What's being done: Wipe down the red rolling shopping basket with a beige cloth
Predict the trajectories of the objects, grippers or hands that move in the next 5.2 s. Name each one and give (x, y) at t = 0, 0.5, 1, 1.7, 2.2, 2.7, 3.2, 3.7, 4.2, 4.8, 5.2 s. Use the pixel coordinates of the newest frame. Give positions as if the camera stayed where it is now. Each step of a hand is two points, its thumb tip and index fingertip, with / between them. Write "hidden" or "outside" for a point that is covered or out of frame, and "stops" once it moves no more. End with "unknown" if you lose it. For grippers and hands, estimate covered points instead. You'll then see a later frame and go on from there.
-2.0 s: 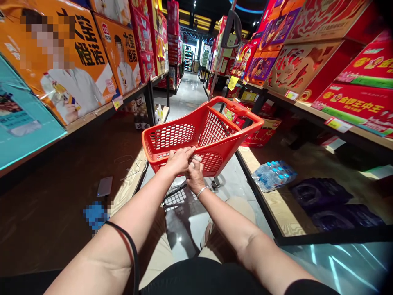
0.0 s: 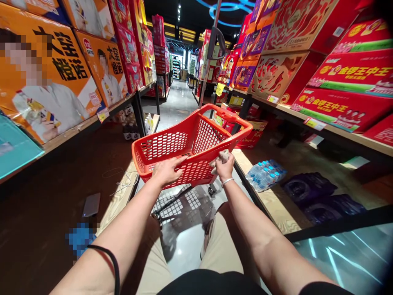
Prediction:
red rolling shopping basket: (189, 149) (189, 151) (187, 151) (185, 149) (178, 146) (182, 146) stops
beige cloth: (223, 156) (235, 138) (203, 155) (227, 143) (226, 135) (204, 174) (214, 164) (219, 154) (209, 176) (214, 149) (250, 139)
left hand: (181, 170)/(186, 157) (177, 164)/(178, 156) (201, 164)/(201, 151) (201, 163)/(200, 151) (190, 157)/(190, 150) (187, 157)/(187, 150) (208, 153)/(212, 144) (203, 158)/(211, 145) (202, 159)/(208, 147) (207, 159)/(208, 152) (209, 158)/(210, 147)
right hand: (218, 161)/(226, 155) (233, 145)/(234, 128) (208, 155)/(201, 150) (223, 145)/(223, 140) (221, 147)/(218, 137) (207, 180)/(200, 175) (212, 169)/(207, 165) (220, 161)/(215, 155) (213, 177)/(206, 175) (221, 157)/(215, 149) (250, 142)/(248, 135)

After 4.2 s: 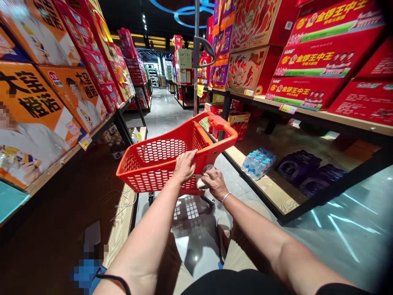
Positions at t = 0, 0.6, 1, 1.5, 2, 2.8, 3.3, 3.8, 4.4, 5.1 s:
beige cloth: (204, 178) (203, 152) (232, 136) (226, 143) (227, 146) (208, 143) (205, 147) (202, 150) (220, 119) (230, 126)
left hand: (193, 163)/(197, 150) (198, 162)/(198, 155) (200, 161)/(199, 150) (210, 159)/(209, 144) (206, 155)/(208, 146) (207, 162)/(210, 153) (212, 167)/(213, 157) (211, 166)/(213, 156) (209, 165)/(211, 155) (206, 162)/(207, 154)
right hand: (208, 178)/(201, 177) (210, 158)/(203, 152) (233, 138)/(230, 132) (222, 148)/(221, 141) (225, 147)/(226, 142) (215, 148)/(209, 143) unknown

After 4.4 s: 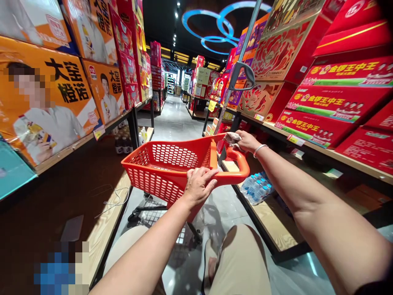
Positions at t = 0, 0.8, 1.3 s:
beige cloth: (232, 138) (241, 146) (252, 173)
right hand: (232, 146)/(231, 140) (240, 147)/(242, 140) (247, 171)/(251, 165)

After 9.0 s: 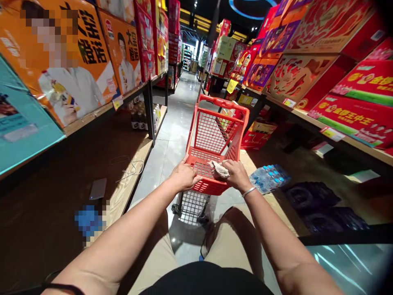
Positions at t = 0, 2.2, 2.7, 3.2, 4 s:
red rolling shopping basket: (213, 147) (206, 153) (204, 153) stops
beige cloth: (220, 170) (185, 145) (205, 148) (221, 149) (218, 175)
left hand: (202, 178)/(194, 179) (188, 154)/(183, 136) (188, 155)/(181, 137) (187, 154)/(194, 155) (188, 159)/(193, 152)
right hand: (215, 174)/(221, 171) (182, 152)/(184, 141) unknown

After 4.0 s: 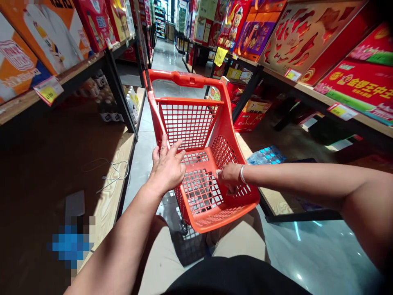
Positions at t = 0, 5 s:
red rolling shopping basket: (200, 156) (197, 166)
beige cloth: (219, 174) (187, 148)
left hand: (182, 164)/(187, 153) (173, 170)/(183, 146)
right hand: (234, 188)/(227, 183) (196, 142)/(193, 141)

